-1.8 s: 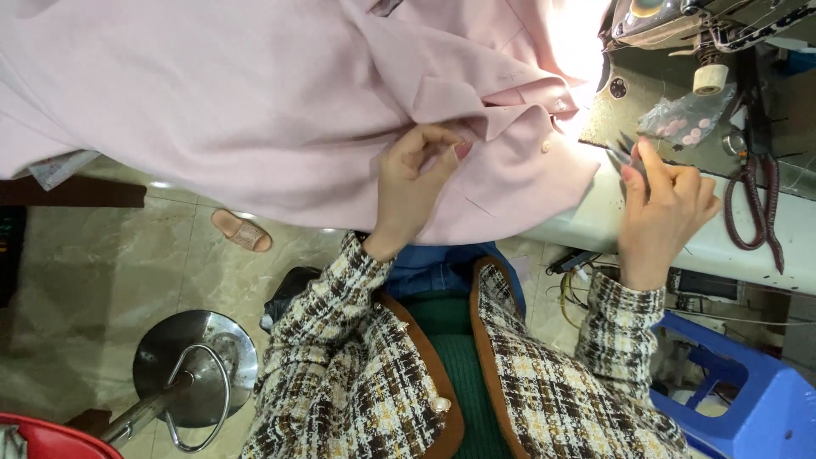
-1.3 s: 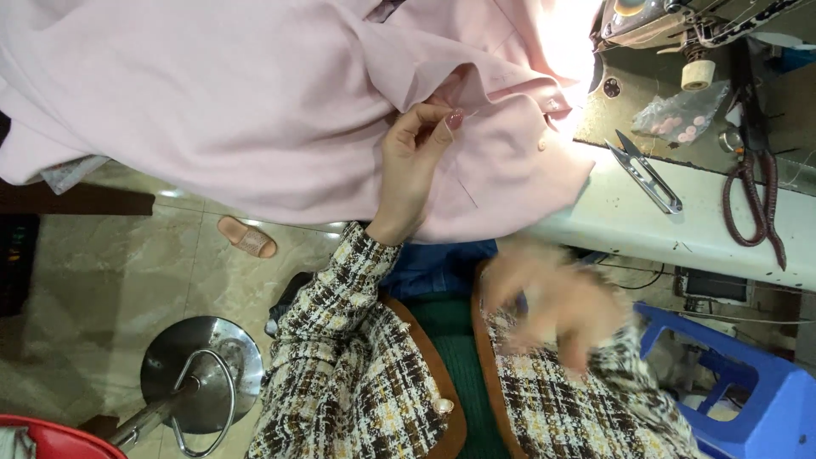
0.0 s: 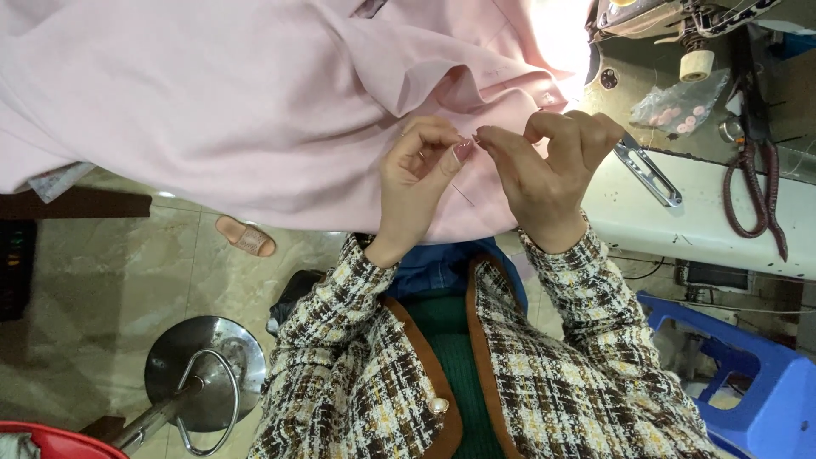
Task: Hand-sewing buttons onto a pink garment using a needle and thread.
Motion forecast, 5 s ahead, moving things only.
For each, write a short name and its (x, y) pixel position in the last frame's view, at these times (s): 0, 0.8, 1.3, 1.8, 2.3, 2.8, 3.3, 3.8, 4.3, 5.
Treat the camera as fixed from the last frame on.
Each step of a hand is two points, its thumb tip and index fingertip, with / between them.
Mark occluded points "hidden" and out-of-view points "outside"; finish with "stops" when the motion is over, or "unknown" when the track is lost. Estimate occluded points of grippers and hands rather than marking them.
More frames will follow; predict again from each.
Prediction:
sewing needle with thread: (464, 191) (503, 175) (510, 173) (514, 176) (487, 170) (460, 164) (435, 158) stops
left hand: (466, 148)/(462, 142) (503, 181)/(503, 183) (506, 179)/(508, 178) (507, 170)/(513, 170) (489, 159)/(498, 161) (494, 155)/(499, 142) (534, 154)/(541, 161) (530, 156)/(537, 159) stops
right hand: (477, 135)/(486, 128) (512, 162)/(512, 160) (521, 152)/(520, 171) (516, 169)/(534, 191) (544, 159)/(576, 177) (554, 157)/(607, 162) (626, 129)/(653, 119) (659, 116)/(731, 49) (652, 110)/(688, 122) (668, 93)/(650, 111)

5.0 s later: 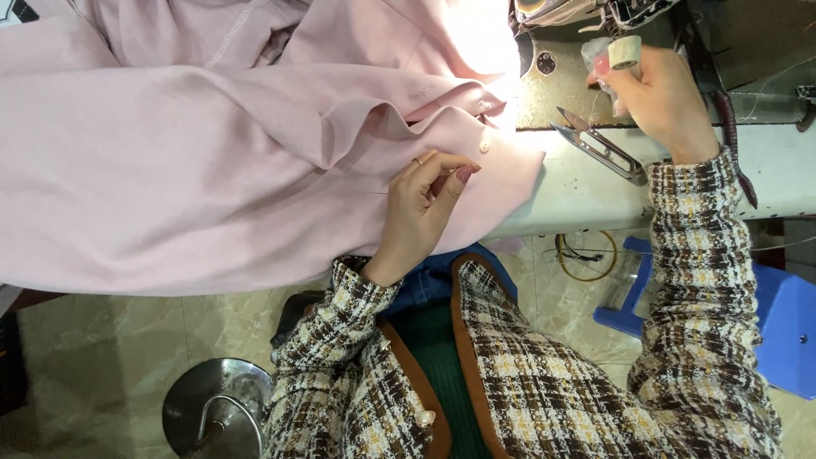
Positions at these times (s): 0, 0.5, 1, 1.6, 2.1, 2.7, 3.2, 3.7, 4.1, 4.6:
clear plastic bag of pink buttons: (607, 74) (607, 76) (611, 84) (608, 84) (611, 69) (605, 67) (606, 67) (599, 59) stops
right hand: (602, 65)/(589, 85) (580, 84)/(600, 78) (615, 73)/(594, 83) (601, 70)/(595, 69) (619, 60)/(625, 63) (603, 71)/(646, 78) (607, 66)/(608, 64) (604, 64)/(611, 47) (602, 74)/(605, 53) (594, 68)/(594, 58)

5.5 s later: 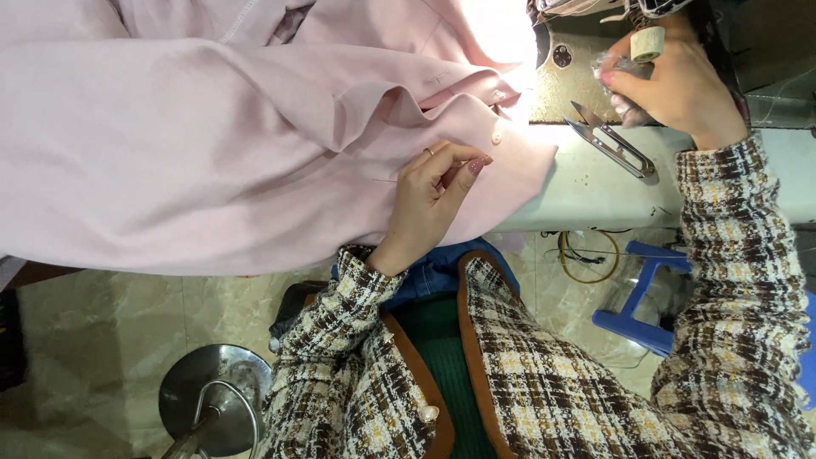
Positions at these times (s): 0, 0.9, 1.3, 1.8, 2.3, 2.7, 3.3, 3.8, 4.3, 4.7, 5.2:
metal thread snips: (615, 143) (615, 143) (615, 143) (615, 143) (615, 143) (615, 143) (615, 143) (615, 143) (615, 143) (615, 143) (591, 135)
clear plastic bag of pink buttons: (620, 87) (617, 95) (617, 88) (618, 84) (625, 84) (628, 78) (630, 73) (633, 70) (647, 60) stops
left hand: (478, 164)/(486, 163) (477, 165)/(487, 163) (478, 165)/(486, 163) (477, 165)/(486, 164) (477, 166)/(487, 164) (478, 165)/(487, 163) (478, 164)/(486, 164) (477, 166)/(485, 163) (449, 155)/(466, 162) (444, 158)/(463, 151) (453, 158)/(461, 147)
right hand: (603, 75)/(610, 69) (604, 75)/(607, 80) (635, 63)/(606, 62) (610, 64)/(638, 76) (629, 75)/(629, 80) (629, 81)/(629, 76) (628, 78)/(640, 77) (633, 60)/(656, 63) (631, 109)/(630, 109) (472, 159)/(479, 160) (564, 129)/(581, 114)

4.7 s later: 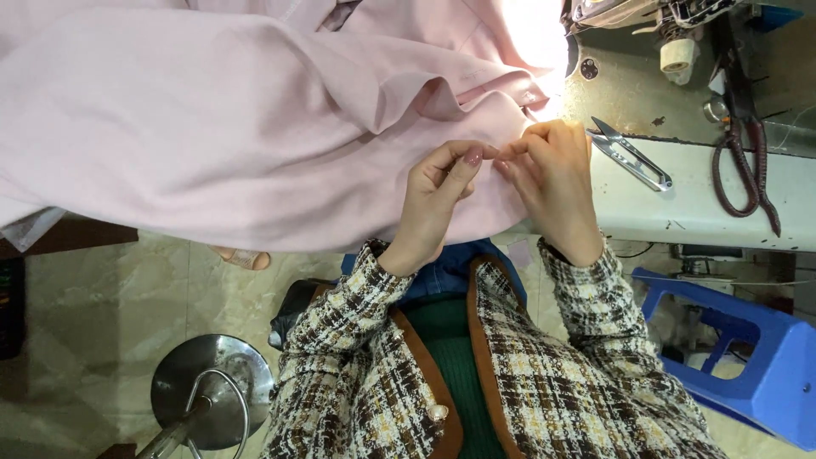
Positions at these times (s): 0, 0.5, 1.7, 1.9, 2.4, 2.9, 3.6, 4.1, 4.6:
pink garment: (278, 122) (278, 122) (278, 122) (278, 122) (278, 122) (278, 122) (278, 122) (278, 122) (300, 142)
metal thread snips: (634, 157) (616, 143) (523, 169) (525, 169) (628, 134) (628, 144) stops
sewing needle with thread: hidden hidden hidden hidden hidden hidden (496, 237) (563, 192) (508, 150)
left hand: (480, 147)/(497, 143) (488, 148)/(496, 139) (498, 172)/(506, 165) (500, 170)/(508, 164) (492, 169)/(506, 163) (510, 253)/(524, 248) (484, 267)/(501, 269) (450, 167)/(455, 133) (340, 48)/(330, 38)
right hand: (500, 157)/(506, 158) (589, 137)/(606, 123) (509, 177)/(507, 178) (517, 173)/(510, 182) (606, 130)/(620, 133) (478, 249)/(463, 212) (505, 228)/(502, 230) (580, 167)/(576, 164) (507, 156)/(514, 151)

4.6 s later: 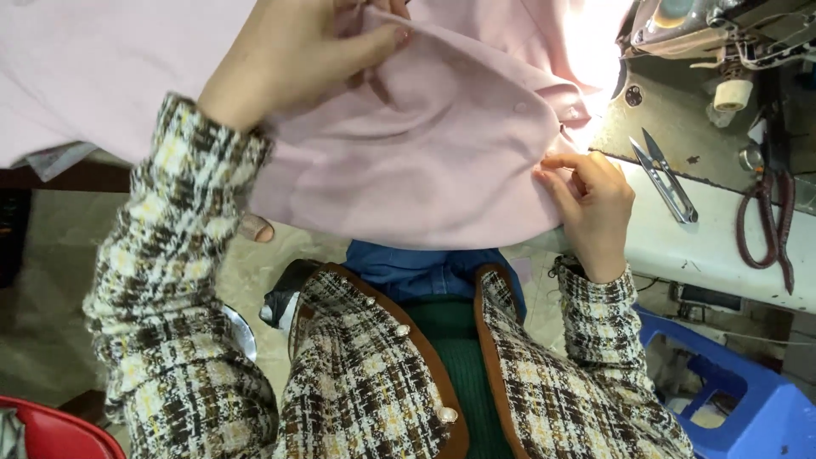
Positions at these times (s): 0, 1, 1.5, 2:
pink garment: (338, 121) (356, 114) (356, 105) (366, 123)
sewing needle with thread: (542, 163) (467, 115) (544, 130) (597, 141)
right hand: (540, 169)/(547, 166) (469, 119)/(488, 108) outside/(708, 16) (605, 122)/(619, 120)

